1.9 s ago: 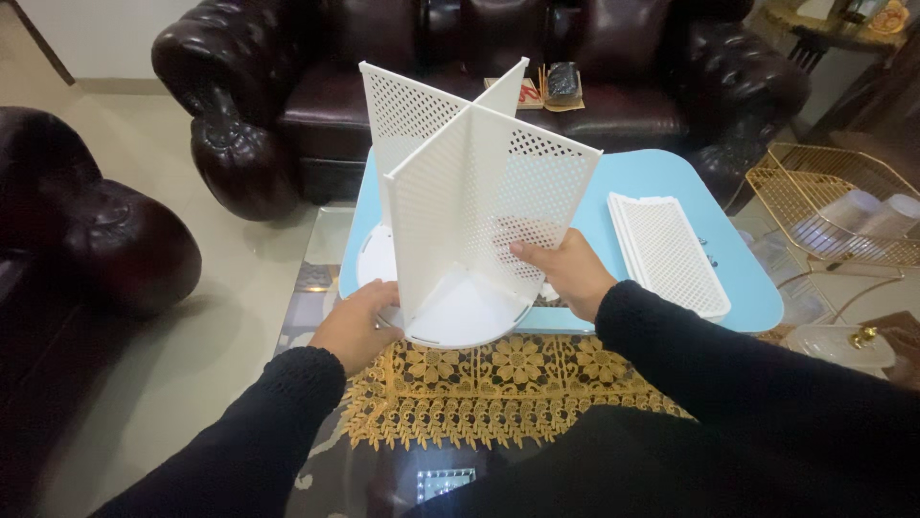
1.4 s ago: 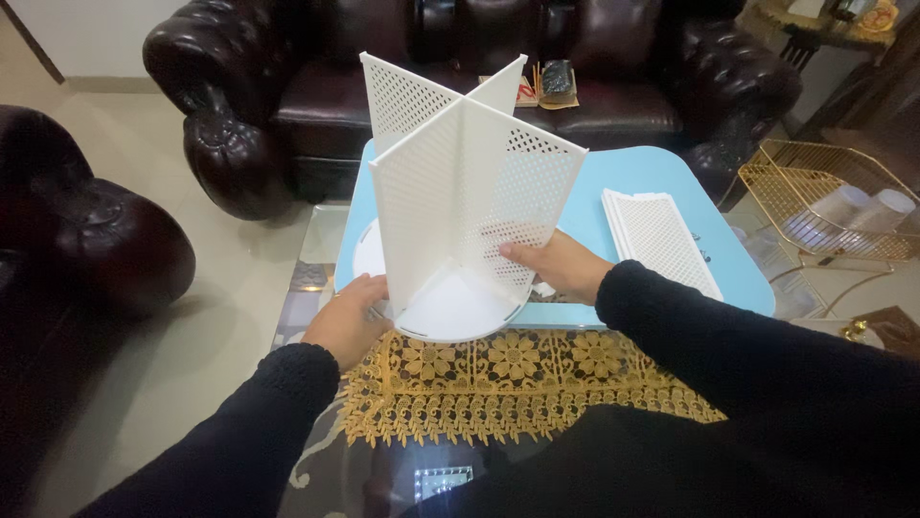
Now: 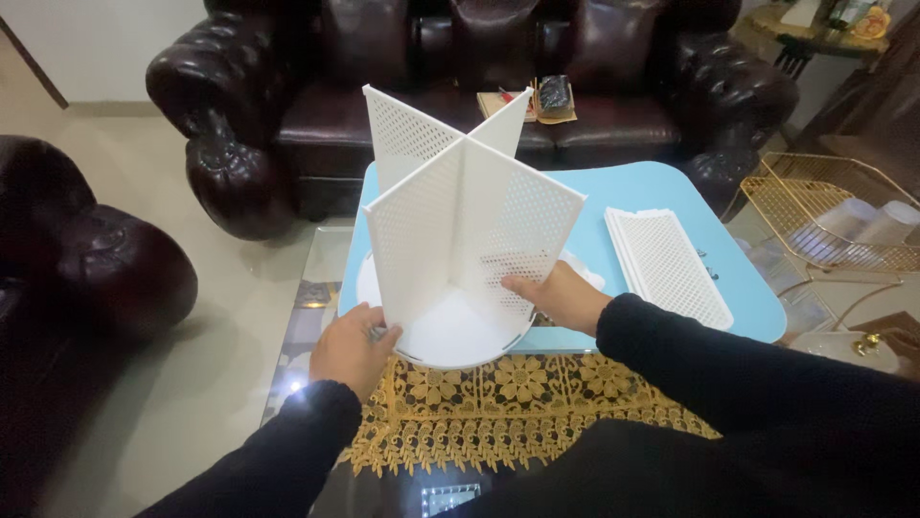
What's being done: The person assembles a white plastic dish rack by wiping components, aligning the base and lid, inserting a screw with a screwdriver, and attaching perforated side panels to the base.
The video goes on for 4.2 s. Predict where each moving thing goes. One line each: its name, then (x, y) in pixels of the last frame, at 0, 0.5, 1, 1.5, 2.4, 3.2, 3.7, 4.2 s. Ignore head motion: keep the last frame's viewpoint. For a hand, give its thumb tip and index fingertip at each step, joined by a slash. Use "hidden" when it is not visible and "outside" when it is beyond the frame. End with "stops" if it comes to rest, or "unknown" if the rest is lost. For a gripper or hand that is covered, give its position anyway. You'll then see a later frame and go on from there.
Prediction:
white round rack base with cross dividers: (457, 248) (443, 241) (443, 244) (439, 246) (447, 242) (443, 241) (454, 242) (458, 249)
left hand: (395, 331)/(393, 320) (370, 315)/(353, 278) (399, 327)/(371, 289) (374, 305)/(374, 299) (397, 336)/(383, 309) (407, 334)/(353, 280) (413, 338)/(395, 303) (415, 352)/(392, 305)
right hand: (507, 283)/(503, 278) (458, 320)/(462, 277) (509, 321)/(512, 308) (503, 312)/(525, 339) (518, 326)/(547, 330) (480, 319)/(497, 336) (520, 292)/(533, 305) (522, 298)/(530, 317)

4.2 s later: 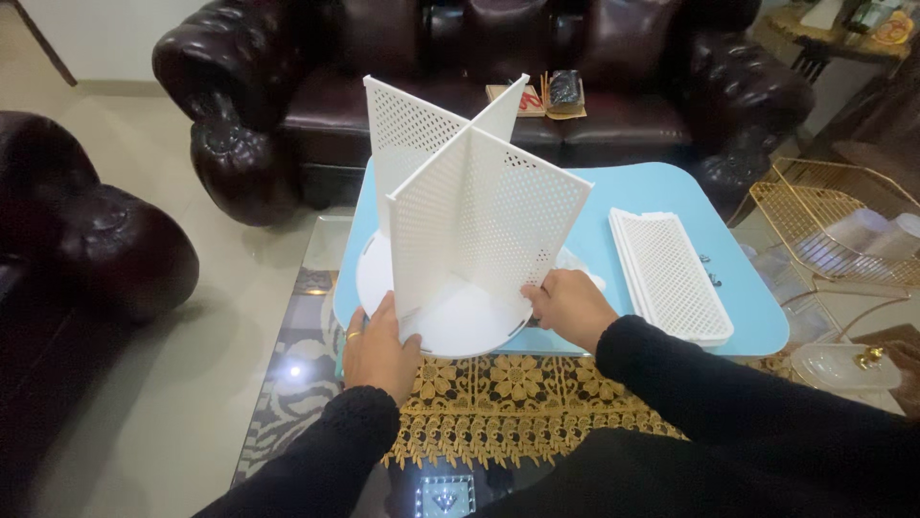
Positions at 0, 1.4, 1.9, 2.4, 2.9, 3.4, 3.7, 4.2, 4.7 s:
white round rack base with cross dividers: (463, 237) (435, 227) (454, 213) (454, 213) (443, 215) (446, 218) (447, 208) stops
white curved perforated side panel: (673, 273) (673, 273) (673, 273) (673, 273) (673, 273) (667, 279) (681, 274) (681, 260) (616, 307)
left hand: (415, 339)/(394, 290) (439, 330)/(459, 335) (467, 323)/(474, 326) (467, 319)/(474, 319) (416, 313)/(416, 319) (414, 308)/(402, 325) (418, 325)/(378, 324) (599, 327)/(613, 259) (576, 314)/(592, 299)
right hand: (525, 289)/(533, 310) (486, 316)/(491, 334) (502, 302)/(500, 313) (501, 293)/(502, 307) (565, 294)/(566, 311) (700, 313)/(714, 317) (729, 290)/(719, 296) (734, 240)/(718, 258) (699, 197)/(662, 250)

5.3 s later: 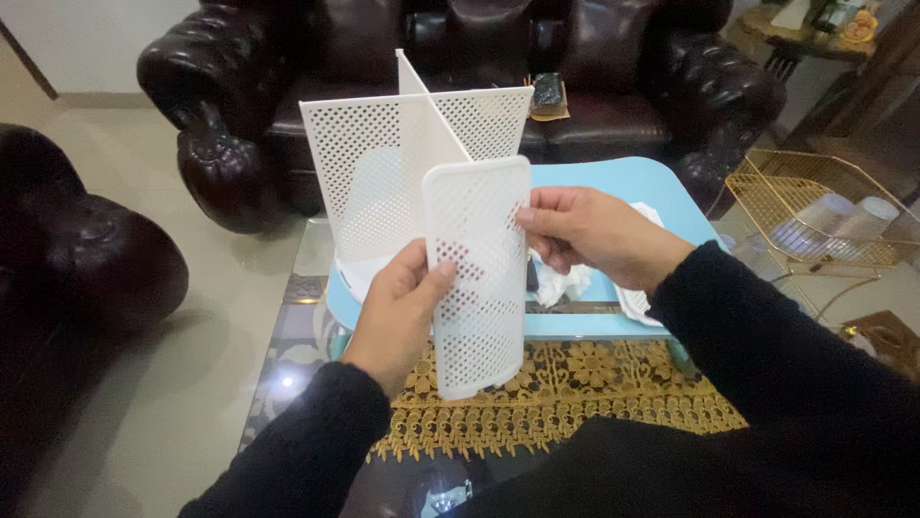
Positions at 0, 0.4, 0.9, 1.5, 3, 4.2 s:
white curved perforated side panel: (477, 273) (465, 257) (461, 255) (473, 250) (461, 246) (463, 246)
left hand: (449, 267)/(466, 254) (441, 247)/(456, 234) (435, 246)/(451, 231) (456, 234)/(462, 209) (446, 209)/(456, 201) (465, 201)/(469, 186)
right hand: (522, 215)/(518, 238) (512, 203)/(511, 225) (507, 202)/(506, 225) (512, 199)/(513, 222) (506, 210)/(498, 230) (496, 185)/(485, 184)

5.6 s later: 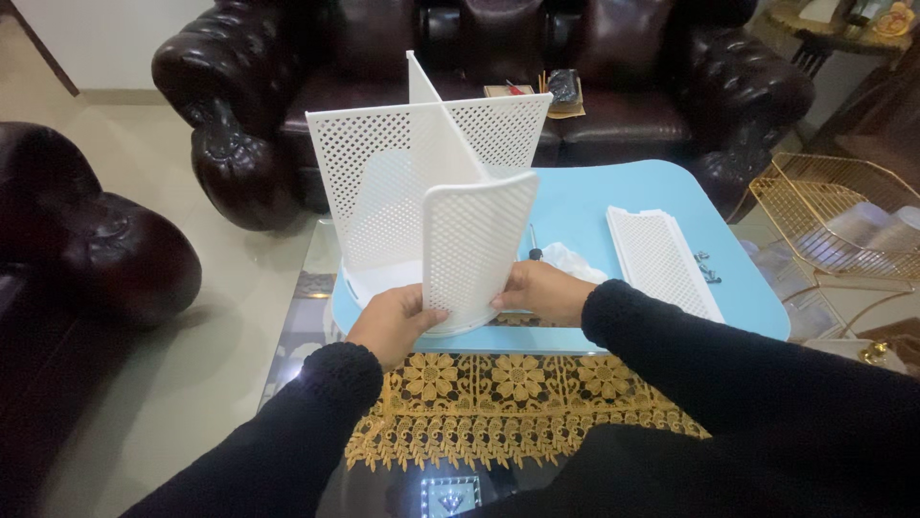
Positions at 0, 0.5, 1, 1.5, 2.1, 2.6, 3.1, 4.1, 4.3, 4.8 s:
white curved perforated side panel: (471, 255) (474, 269) (477, 290) (486, 285) (480, 289) (477, 266) (468, 254) (462, 247) (459, 245) (459, 257)
left hand: (443, 315)/(449, 303) (447, 265)/(443, 232) (474, 215)/(477, 170) (482, 206)/(496, 163) (475, 208)/(491, 155) (469, 197)/(489, 158) (447, 298)/(433, 256) (424, 322)/(430, 301) (423, 320)/(430, 299) (420, 320)/(422, 309)
right hand: (492, 304)/(482, 298) (526, 276)/(513, 285) (521, 293)/(508, 300) (527, 280)/(514, 293) (520, 278)/(510, 291) (519, 263)/(507, 273) (510, 249)/(495, 253) (490, 310)/(490, 299) (488, 309)/(485, 294) (483, 317)/(482, 304)

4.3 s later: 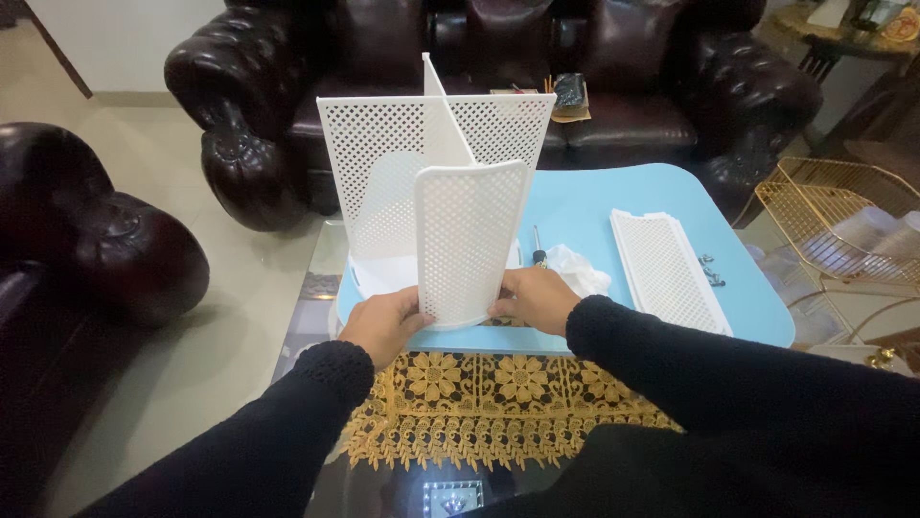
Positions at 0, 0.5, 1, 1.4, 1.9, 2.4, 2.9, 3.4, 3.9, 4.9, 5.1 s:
white curved perforated side panel: (466, 246) (466, 257) (417, 247) (339, 198) (354, 172) (339, 178) (342, 188) stops
white curved perforated side panel: (670, 270) (670, 270) (670, 270) (670, 270) (679, 278) (681, 278) (695, 269) (790, 240) (677, 244) (470, 327) (475, 352)
left hand: (428, 320)/(435, 300) (426, 320)/(427, 309) (388, 303)/(380, 284) (387, 333)/(353, 279) (433, 291)/(421, 297) (423, 298)/(413, 301) (544, 336)/(532, 321) (586, 315)/(587, 303) (562, 233)/(576, 229) (488, 408)/(500, 398) (442, 497)/(443, 504)
right hand: (493, 311)/(490, 296) (488, 318)/(487, 305) (501, 296)/(489, 273) (687, 289)/(721, 278) (684, 315)/(707, 314) (683, 312)/(694, 314) (611, 311)/(640, 285) (733, 260)/(718, 251) (680, 297)/(638, 290) (550, 301)/(525, 300) (538, 278)/(514, 285)

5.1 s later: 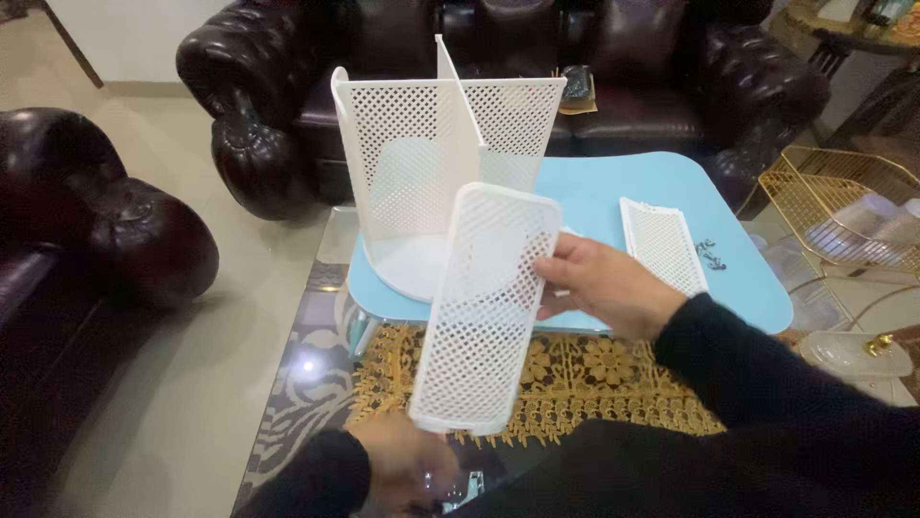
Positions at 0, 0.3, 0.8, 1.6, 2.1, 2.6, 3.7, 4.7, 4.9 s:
white curved perforated side panel: (484, 307) (485, 243) (484, 281) (484, 256) (470, 253) (465, 232) (490, 253) (477, 233) (476, 228)
left hand: (446, 471)/(447, 478) (380, 314)/(404, 300) (450, 212)/(457, 204) (453, 201)/(458, 195) (437, 201)/(443, 193) (429, 183)/(435, 172) (463, 199)/(469, 186) (448, 187)/(452, 179) (449, 183)/(451, 175)
right hand: (542, 257)/(518, 265) (541, 198)/(518, 202) (525, 232)/(505, 235) (524, 216)/(503, 215) (513, 222)/(492, 220) (501, 207)/(485, 205) (530, 215)/(507, 210) (506, 222)/(491, 202) (500, 262)/(485, 247)

